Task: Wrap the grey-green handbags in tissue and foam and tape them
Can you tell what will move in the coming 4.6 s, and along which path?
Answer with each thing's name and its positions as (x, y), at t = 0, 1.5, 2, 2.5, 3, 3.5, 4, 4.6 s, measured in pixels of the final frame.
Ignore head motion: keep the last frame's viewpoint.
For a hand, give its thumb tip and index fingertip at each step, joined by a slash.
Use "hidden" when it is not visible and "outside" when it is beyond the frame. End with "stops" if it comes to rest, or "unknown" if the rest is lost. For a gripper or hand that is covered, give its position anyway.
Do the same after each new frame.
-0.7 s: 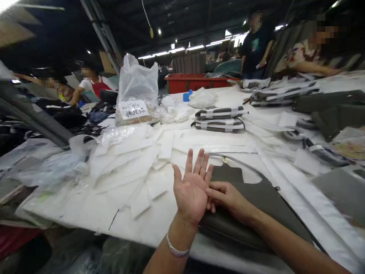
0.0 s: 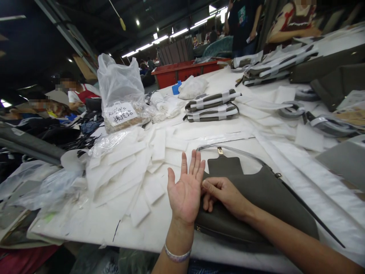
grey-green handbag: (251, 202) (251, 202) (251, 202) (251, 202) (251, 202) (229, 194) stops
white tissue sheet: (121, 177) (121, 177) (135, 169) (151, 162) (178, 152) (226, 196) (227, 203) (234, 203)
left hand: (172, 167)/(185, 152) (229, 245)/(237, 225) unknown
right hand: (202, 183)/(200, 196) (220, 210)/(206, 210) unknown

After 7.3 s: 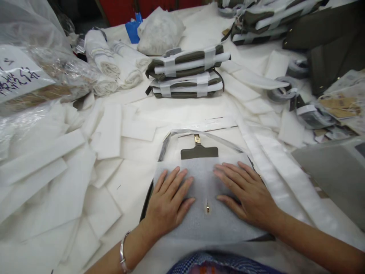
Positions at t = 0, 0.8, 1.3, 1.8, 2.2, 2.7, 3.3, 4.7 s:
grey-green handbag: (205, 194) (206, 205) (210, 226) (210, 226) (207, 215) (209, 217) (208, 216) (212, 218)
white tissue sheet: (205, 198) (208, 210) (213, 231) (213, 225) (210, 216) (210, 226) (209, 226) (218, 228)
left hand: (190, 201)/(194, 185) (186, 258)/(207, 246) outside (183, 266)/(198, 252) (203, 230)/(196, 202) (200, 231)/(193, 213) (196, 215)/(191, 203) outside/(212, 243)
right hand: (222, 195)/(216, 177) (263, 256)/(227, 245) outside/(237, 264) (254, 267)/(239, 249) (235, 223)/(226, 199) (235, 225)/(230, 214) (225, 206)/(230, 210) (205, 179)/(201, 165)

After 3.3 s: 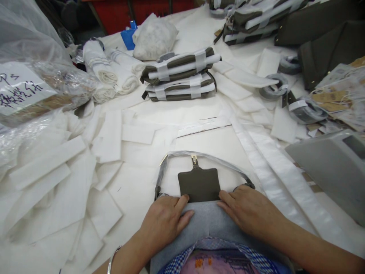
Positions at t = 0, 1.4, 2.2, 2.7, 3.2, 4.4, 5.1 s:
grey-green handbag: (204, 213) (210, 224) (208, 235) (208, 229) (204, 227) (202, 218) (202, 218)
white tissue sheet: (205, 222) (216, 233) (214, 255) (216, 249) (211, 250) (205, 246) (205, 246)
white foam strip: (110, 135) (110, 135) (110, 135) (110, 135) (110, 135) (104, 123) (201, 222)
left hand: (191, 212)/(187, 201) (202, 272)/(207, 238) outside/(202, 262) outside/(215, 265) outside/(216, 268) (208, 246)/(209, 234) outside/(211, 271)
right hand: (220, 203)/(225, 206) (198, 178)/(195, 164) (231, 246)/(200, 245) (231, 246)/(201, 239) (209, 252)/(208, 249) (102, 154)/(106, 144) (251, 266)/(218, 269)

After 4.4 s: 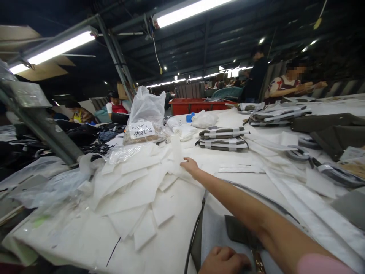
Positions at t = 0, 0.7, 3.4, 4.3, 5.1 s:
white foam strip: (177, 151) (250, 251) (257, 261) (258, 259) (255, 257)
left hand: outside/(258, 271) outside outside outside outside
right hand: (180, 162)/(180, 159) outside/(271, 272) unknown

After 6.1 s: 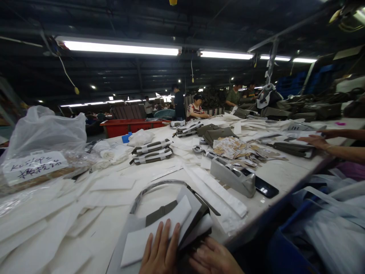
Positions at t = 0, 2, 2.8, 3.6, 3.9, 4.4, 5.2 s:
grey-green handbag: (165, 228) (160, 219) (156, 230) stops
white tissue sheet: (163, 244) (154, 231) (152, 249) stops
white foam strip: (158, 232) (157, 216) (163, 231) (156, 233) (154, 228) stops
white foam strip: (197, 231) (190, 215) hidden (191, 242) hidden hidden hidden
narrow tissue band: hidden hidden (176, 180) (174, 189) (180, 220) (189, 241) (185, 239)
left hand: (170, 248)/(178, 227) (162, 233)/(171, 211) (178, 248)/(181, 227) (164, 252)/(173, 231) (162, 247)/(171, 227) (166, 246)/(174, 224) (179, 248)/(183, 226)
right hand: (199, 249)/(191, 236) (185, 243)/(182, 245) (168, 192)/(169, 188) (169, 199)/(167, 196) (189, 226)/(173, 228) (191, 237)/(178, 234) (180, 229)/(169, 221)

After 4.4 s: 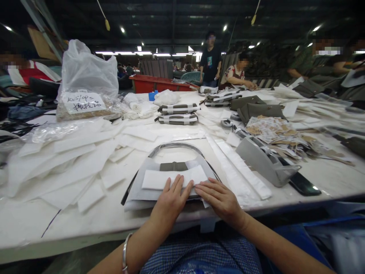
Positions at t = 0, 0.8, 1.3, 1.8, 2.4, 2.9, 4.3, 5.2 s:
narrow tissue band: (205, 199) (205, 198) (205, 198) (206, 203) (208, 203) (206, 208) (212, 230) (203, 183)
left hand: (181, 194)/(192, 182) (192, 199)/(200, 186) (191, 199)/(199, 186) (184, 198)/(199, 184) (182, 198)/(199, 184) (183, 200)/(198, 184) (197, 198)/(199, 184) (195, 196)/(198, 191)
right hand: (207, 197)/(197, 191) (200, 188)/(191, 178) (189, 169)/(189, 170) (229, 222)/(217, 216) (213, 204)/(202, 195) (220, 217)/(208, 211) (218, 232)/(206, 226) (208, 179)/(196, 179)

